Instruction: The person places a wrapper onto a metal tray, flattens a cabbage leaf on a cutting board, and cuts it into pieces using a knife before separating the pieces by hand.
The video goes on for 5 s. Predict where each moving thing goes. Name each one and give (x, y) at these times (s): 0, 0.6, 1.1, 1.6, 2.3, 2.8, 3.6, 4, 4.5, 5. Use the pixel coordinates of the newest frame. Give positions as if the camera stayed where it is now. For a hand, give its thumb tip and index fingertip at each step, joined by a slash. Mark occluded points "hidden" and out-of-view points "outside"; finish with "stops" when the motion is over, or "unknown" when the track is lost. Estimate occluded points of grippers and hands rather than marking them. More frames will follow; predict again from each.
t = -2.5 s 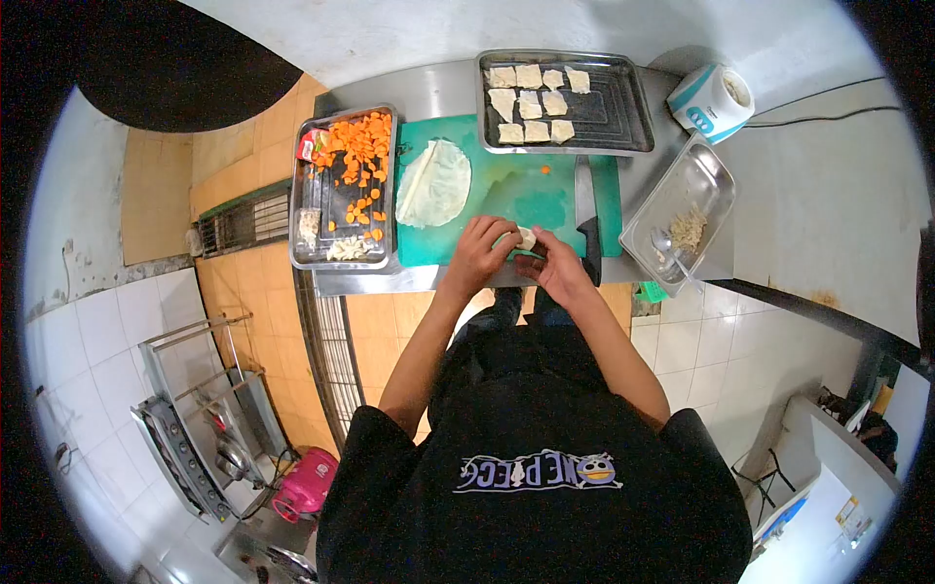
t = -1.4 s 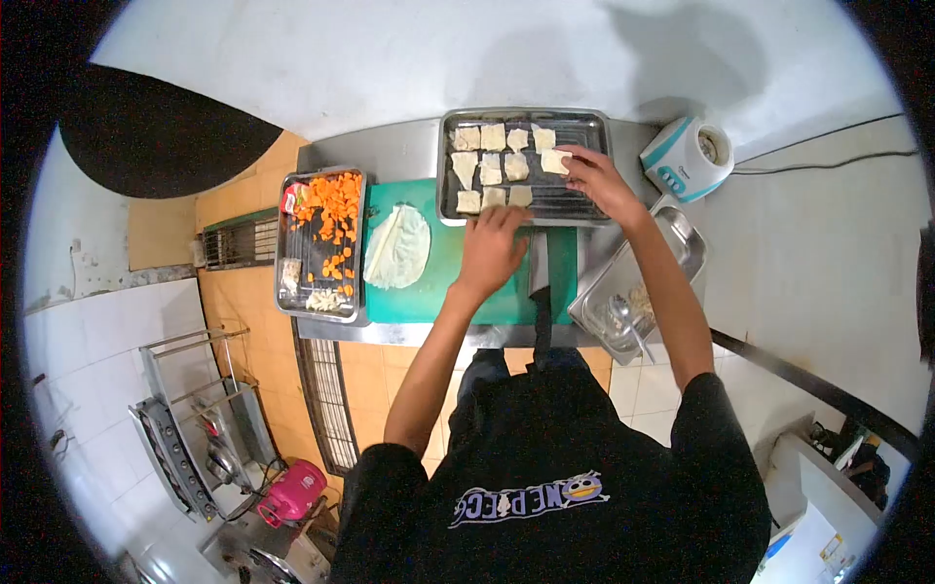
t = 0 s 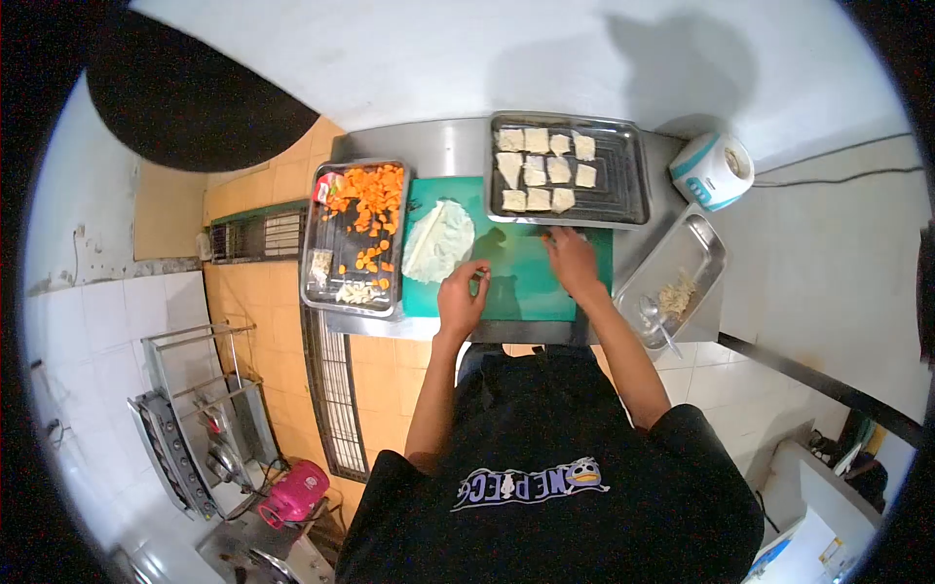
thin white wrapper sheet: (438, 241) (438, 241) (444, 234) (442, 233) (422, 245) (458, 276) (487, 283) (476, 264) (480, 268) (482, 270)
left hand: (487, 275)/(485, 264) (448, 310)/(451, 298) (454, 275)/(447, 260) (458, 262)/(449, 255) (384, 234)/(409, 225) (426, 268)/(425, 239) (453, 287)/(458, 263) (445, 284)/(438, 250) (452, 288)/(441, 254) (459, 300)/(441, 264)
right hand: (549, 242)/(552, 233) (415, 239)/(417, 230) (468, 274)/(469, 264) (481, 274)/(479, 267) (455, 266)/(456, 252) (472, 259)/(462, 253) (507, 270)/(511, 257) (499, 249)/(504, 233) (507, 271)/(519, 255) (520, 262)/(523, 248)

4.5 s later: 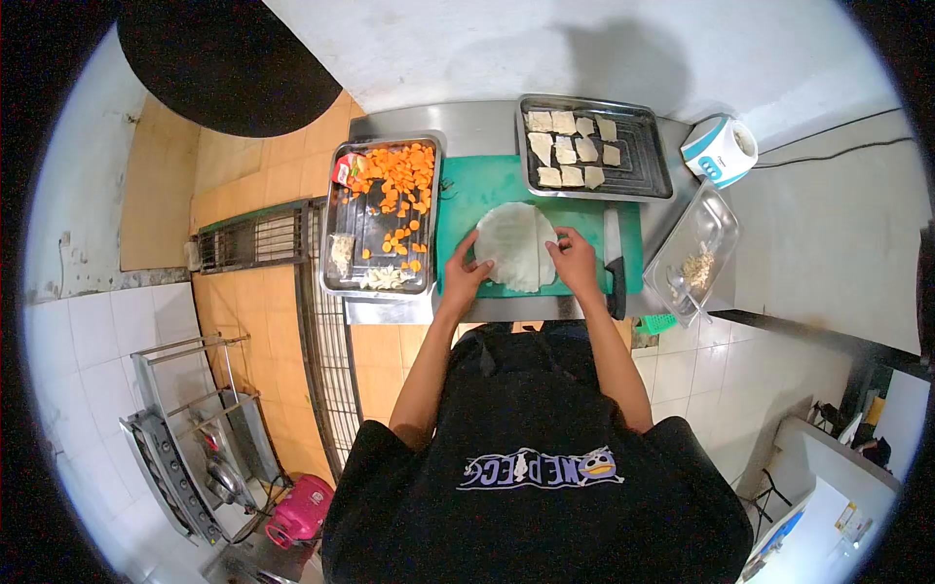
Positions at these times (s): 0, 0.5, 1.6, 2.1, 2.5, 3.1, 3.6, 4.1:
left hand: (493, 265)/(477, 231) (503, 275)/(479, 241) (550, 274)/(552, 225) (547, 275)/(549, 220) (542, 275)/(541, 213) (524, 265)/(505, 208) (513, 255)/(495, 214) (513, 255)/(497, 215)
right hand: (547, 246)/(556, 230) (560, 235)/(563, 222) (564, 243)/(570, 228) (522, 285)/(541, 242) (522, 286)/(541, 244) (510, 270)/(523, 229) unknown

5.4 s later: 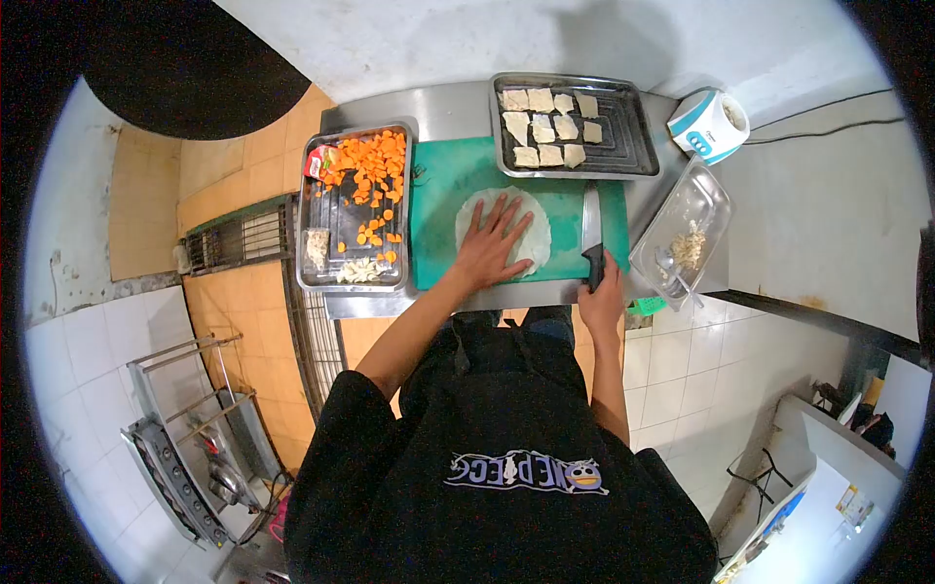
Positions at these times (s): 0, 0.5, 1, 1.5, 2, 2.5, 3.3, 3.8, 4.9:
black-handled kitchen knife: (592, 245) (570, 268) (530, 258) (516, 256) (511, 251) stops
left hand: (530, 261)/(530, 214) (526, 257)/(526, 210) (507, 238)/(498, 195) (498, 234)/(493, 199) (496, 234)/(492, 199) (484, 229)/(487, 198) (495, 230)/(490, 196) (493, 243)/(488, 194) (494, 246)/(491, 197)
right hand: (590, 283)/(608, 252) (564, 300)/(584, 276) (536, 302)/(541, 261) (519, 300)/(522, 259) (513, 297)/(517, 254) stops

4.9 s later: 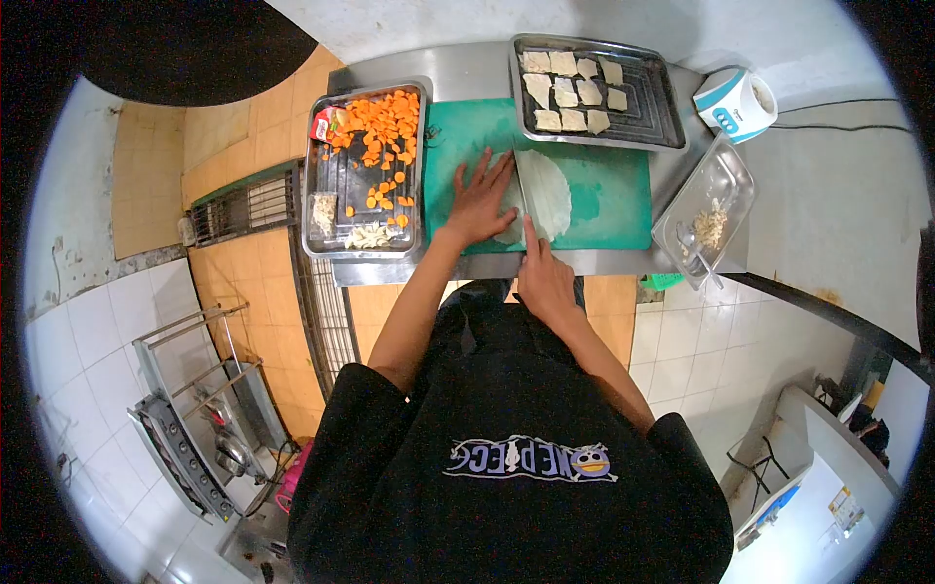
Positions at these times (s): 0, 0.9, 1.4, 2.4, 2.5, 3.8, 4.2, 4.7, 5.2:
black-handled kitchen knife: (526, 216) (528, 229) (531, 247) (536, 279) (538, 287) (533, 232) (530, 222) (524, 203) (525, 206)
right hand: (528, 265)/(531, 216) (527, 286)/(535, 236) (536, 308)/(541, 260) (552, 344)/(551, 286) (560, 352)/(557, 299) (542, 283)/(544, 234) (538, 273)/(540, 226) (529, 255)/(533, 208) (529, 261)/(532, 211)

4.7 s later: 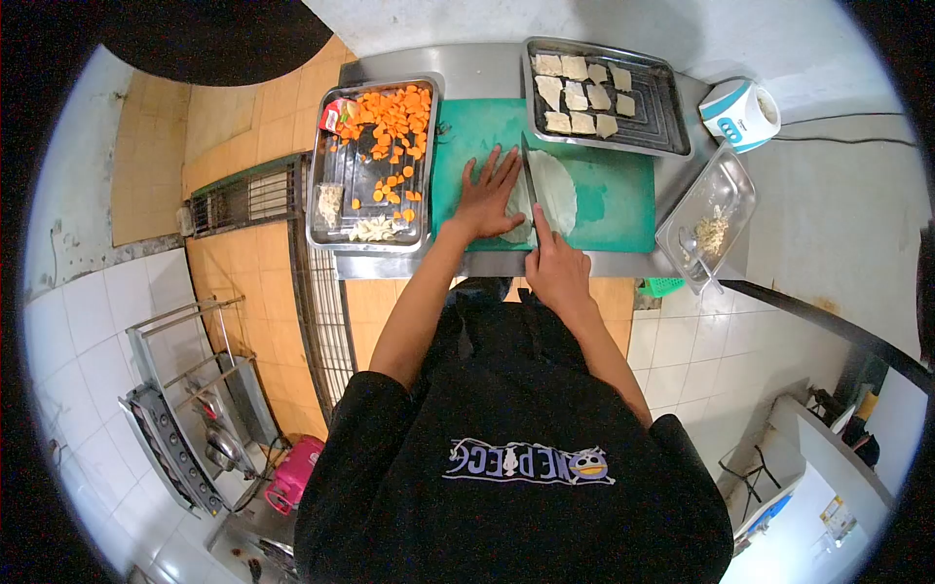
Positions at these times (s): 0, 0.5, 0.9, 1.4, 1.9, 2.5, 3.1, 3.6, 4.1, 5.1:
thin white wrapper sheet: (529, 197) (529, 197) (529, 197) (529, 197) (529, 197) (529, 197) (529, 197) (529, 197) (529, 197) (502, 213)
black-handled kitchen knife: (533, 201) (534, 204) (537, 221) (536, 226) (537, 236) (545, 259) (545, 272) (545, 283) (580, 302) (616, 212)
right hand: (536, 253)/(541, 206) (536, 259)/(541, 210) (540, 279)/(545, 228) (534, 283)/(543, 233) (541, 291)/(545, 241) (551, 318)/(555, 267) (553, 338)/(556, 287) (559, 356)/(560, 307) (603, 351)/(595, 303) (619, 236)/(633, 215)

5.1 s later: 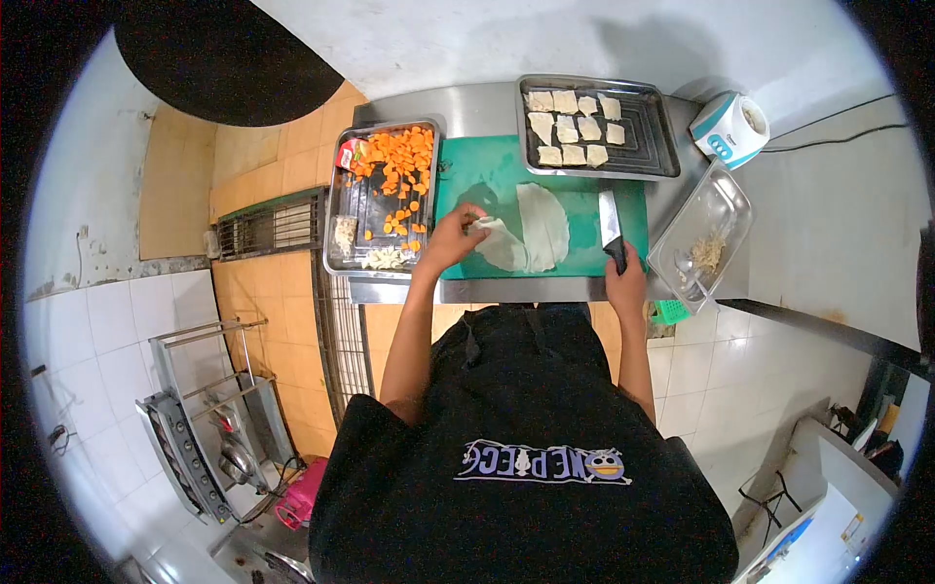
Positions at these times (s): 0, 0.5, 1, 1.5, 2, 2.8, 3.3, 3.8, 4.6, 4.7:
thin white wrapper sheet: (498, 242) (473, 235) (449, 232) (415, 233) (475, 241) (544, 236) stops
half-moon wrapper piece: (544, 226) (544, 226) (538, 226) (495, 213) (492, 193) stops
black-handled kitchen knife: (612, 238) (613, 237) (615, 235) (615, 235) (615, 235) (615, 235) (615, 235) (613, 235) (568, 252) (563, 255)
left hand: (487, 235)/(483, 217) (473, 236)/(465, 207) (452, 245)/(440, 208) (406, 248)/(395, 211) (444, 250)/(447, 211) (526, 249)/(517, 221) (524, 258)/(514, 226) (543, 266)/(549, 232) (553, 277)/(550, 234) (551, 277)/(547, 235)
right hand: (611, 261)/(625, 240) (611, 262)/(626, 239) (548, 205)/(556, 190) (488, 194)/(494, 186) (496, 240)/(485, 237) (570, 234)/(572, 220) (572, 232)/(578, 208) (608, 253)/(618, 227) (571, 286)/(578, 254) (565, 289)/(570, 256)

